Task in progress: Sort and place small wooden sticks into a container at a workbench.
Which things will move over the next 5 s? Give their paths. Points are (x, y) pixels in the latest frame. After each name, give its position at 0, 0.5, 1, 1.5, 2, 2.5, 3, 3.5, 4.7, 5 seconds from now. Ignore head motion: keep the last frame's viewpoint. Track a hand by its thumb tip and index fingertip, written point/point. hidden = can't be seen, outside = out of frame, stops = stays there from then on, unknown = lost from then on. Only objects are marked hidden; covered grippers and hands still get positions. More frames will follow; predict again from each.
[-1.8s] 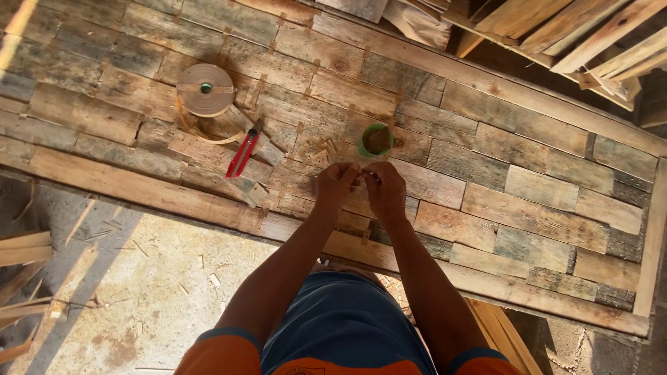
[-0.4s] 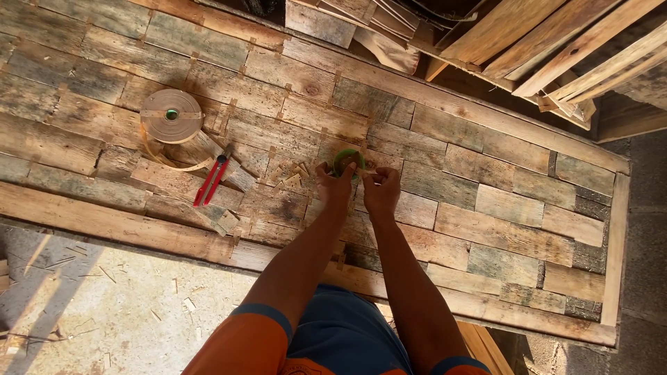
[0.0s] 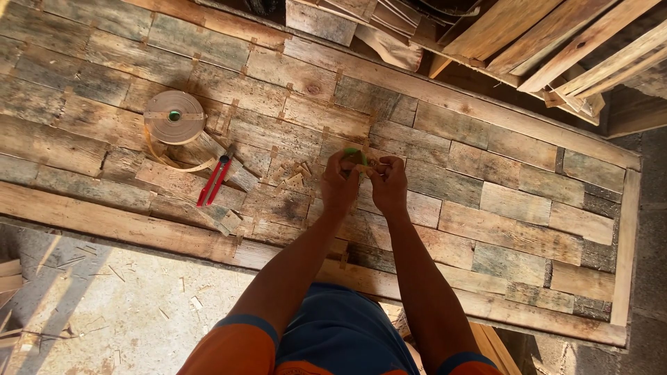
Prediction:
short brown tape strip: (364, 169) (359, 168) (357, 169) (358, 208) (350, 230) (340, 258) (348, 261) (357, 260) stops
left hand: (357, 165)/(343, 150) (351, 169)/(335, 155) (349, 170)/(334, 155) (354, 204)/(340, 191) (346, 223)/(334, 213) (344, 254)/(335, 241) (350, 304)/(345, 275) (358, 296)/(355, 263) (362, 291)/(353, 256) (361, 289)/(353, 257)
right hand: (370, 170)/(383, 160) (362, 165)/(373, 160) (375, 163)/(374, 163) (366, 206)/(364, 206) (361, 227)/(356, 228) (360, 248)/(358, 247) (354, 241)/(357, 238) (356, 240)/(358, 237) (352, 233)/(362, 230) (352, 236)/(363, 230)

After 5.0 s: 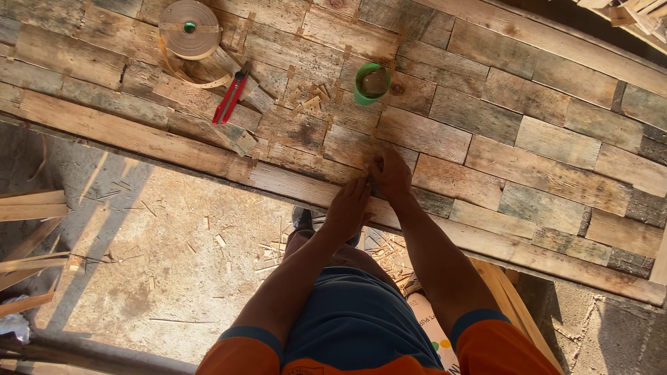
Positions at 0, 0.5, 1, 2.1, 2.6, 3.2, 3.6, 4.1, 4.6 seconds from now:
short brown tape strip: (369, 177) (357, 182) (343, 188) stops
short brown tape strip: hidden hidden hidden hidden hidden (390, 216) (404, 220) (422, 222) (403, 174)
left hand: (373, 216)/(367, 183) (358, 205)/(361, 184) (303, 128)/(308, 129) (293, 119)/(294, 110) (316, 144)/(319, 144) (386, 216)/(387, 209) (398, 221)/(399, 212) (368, 120)/(350, 87) (350, 117)/(325, 66)
right hand: (368, 163)/(379, 158) (362, 176)/(376, 159) (380, 207)/(385, 205) (363, 213)/(365, 209) (364, 215)/(366, 211) (395, 217)/(391, 214) (410, 221)/(406, 219) (429, 225)/(428, 223) (409, 178)/(412, 178)

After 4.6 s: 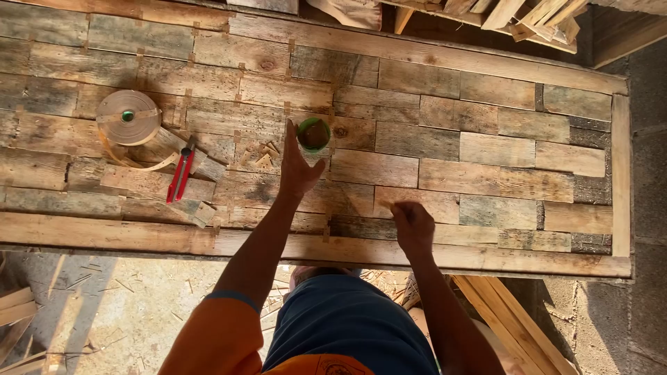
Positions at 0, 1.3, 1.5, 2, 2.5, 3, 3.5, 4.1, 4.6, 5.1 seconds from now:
short brown tape strip: (387, 204) (329, 144) (324, 145) (320, 144) (319, 144) (360, 172) (394, 188) stops
left hand: (324, 160)/(290, 120) (312, 136)/(296, 127) (315, 140)/(296, 123) (315, 141)/(297, 125) (314, 146)/(296, 130) (358, 172)/(340, 159) (399, 227)/(398, 211) (402, 225)/(399, 202) (406, 224)/(397, 197) (406, 224)/(396, 194)
right hand: (393, 208)/(396, 206) (336, 147)/(337, 148) (330, 148)/(331, 147) (326, 142)/(338, 137) (342, 136)/(343, 138) (369, 164)/(369, 167) (393, 182)/(396, 181) (392, 177)/(391, 177) (389, 179)/(392, 178) (390, 180)/(398, 175)

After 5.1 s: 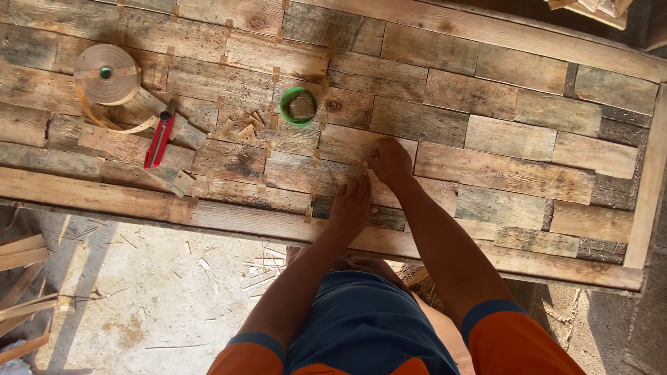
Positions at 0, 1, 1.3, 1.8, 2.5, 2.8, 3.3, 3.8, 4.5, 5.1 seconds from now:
short brown tape strip: hidden hidden hidden hidden (246, 144) (280, 142) (300, 128) (312, 127) (312, 124) (305, 120)
left hand: (376, 210)/(367, 178) (366, 203)/(363, 181) (336, 168)/(336, 158) (234, 127)/(235, 122) (250, 137)/(253, 138) (281, 144)/(283, 141) (287, 125)/(292, 121) (292, 118)/(275, 111) (294, 113)/(279, 102) (295, 113)/(295, 109)
right hand: (365, 162)/(375, 156) (366, 174)/(375, 154) (368, 177)/(377, 156) (365, 192)/(372, 178) (335, 187)/(339, 176) (311, 154)/(315, 135) (309, 131)/(308, 128) (315, 126)/(328, 119) (321, 124)/(333, 113) (315, 120)/(316, 115)

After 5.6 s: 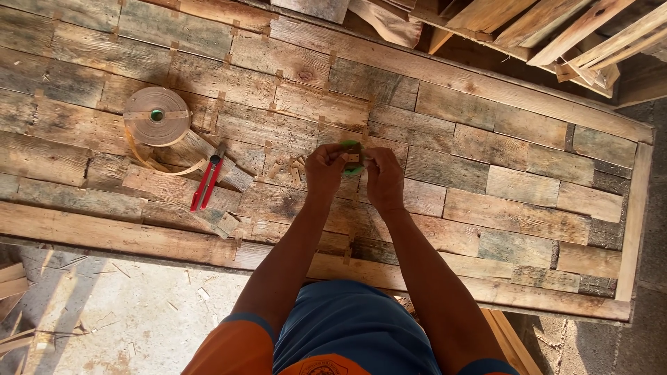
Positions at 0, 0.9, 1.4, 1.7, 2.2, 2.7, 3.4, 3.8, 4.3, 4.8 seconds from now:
short brown tape strip: (351, 157) (360, 164) (359, 165) (356, 161) (357, 164) (387, 189) (420, 176) (417, 174) (418, 167) (416, 167)
left hand: (347, 155)/(344, 147) (350, 156)/(322, 145) (352, 164)/(339, 145) (351, 159)/(336, 144) (348, 166)/(332, 147) (384, 193)/(368, 179) (412, 212)/(413, 196) (414, 209)/(413, 186) (411, 206)/(412, 181) (415, 207)/(411, 180)
right hand: (368, 158)/(366, 152) (369, 164)/(380, 155) (369, 160)/(376, 149) (356, 159)/(370, 152) (374, 156)/(372, 154) (391, 185)/(389, 186) (412, 169)/(417, 169) (410, 165)/(414, 166) (411, 165)/(416, 162) (409, 160)/(418, 157)

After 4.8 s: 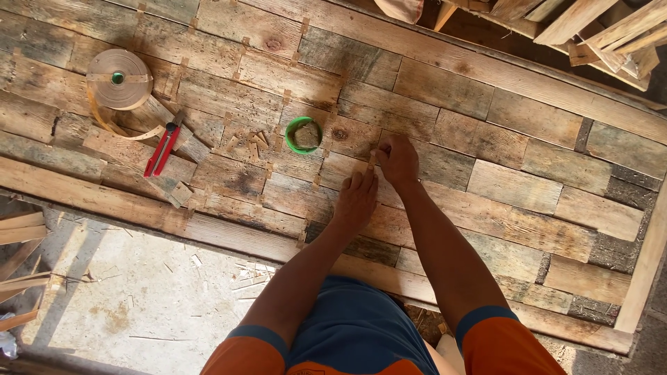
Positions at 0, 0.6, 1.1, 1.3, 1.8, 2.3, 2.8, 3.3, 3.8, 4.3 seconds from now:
short brown tape strip: (372, 159) (367, 174) stops
short brown tape strip: hidden hidden hidden hidden hidden (271, 175) (302, 173) (316, 165) stops
left hand: (376, 203)/(374, 173) (364, 201)/(365, 181) (248, 163)/(253, 161) (240, 149)/(239, 146) (231, 140)/(235, 145) (268, 169)/(272, 166) (287, 165)/(297, 165) (310, 165)/(310, 164) (309, 155)/(312, 160) (308, 159)/(308, 145)
right hand: (372, 152)/(383, 149) (367, 169)/(380, 151) (371, 211)/(380, 193) (366, 230)/(376, 214) (346, 237)/(353, 222) (308, 186)/(308, 180) (309, 172)/(308, 174) (326, 164)/(322, 161) (321, 166)/(322, 163) (319, 167)/(320, 168)

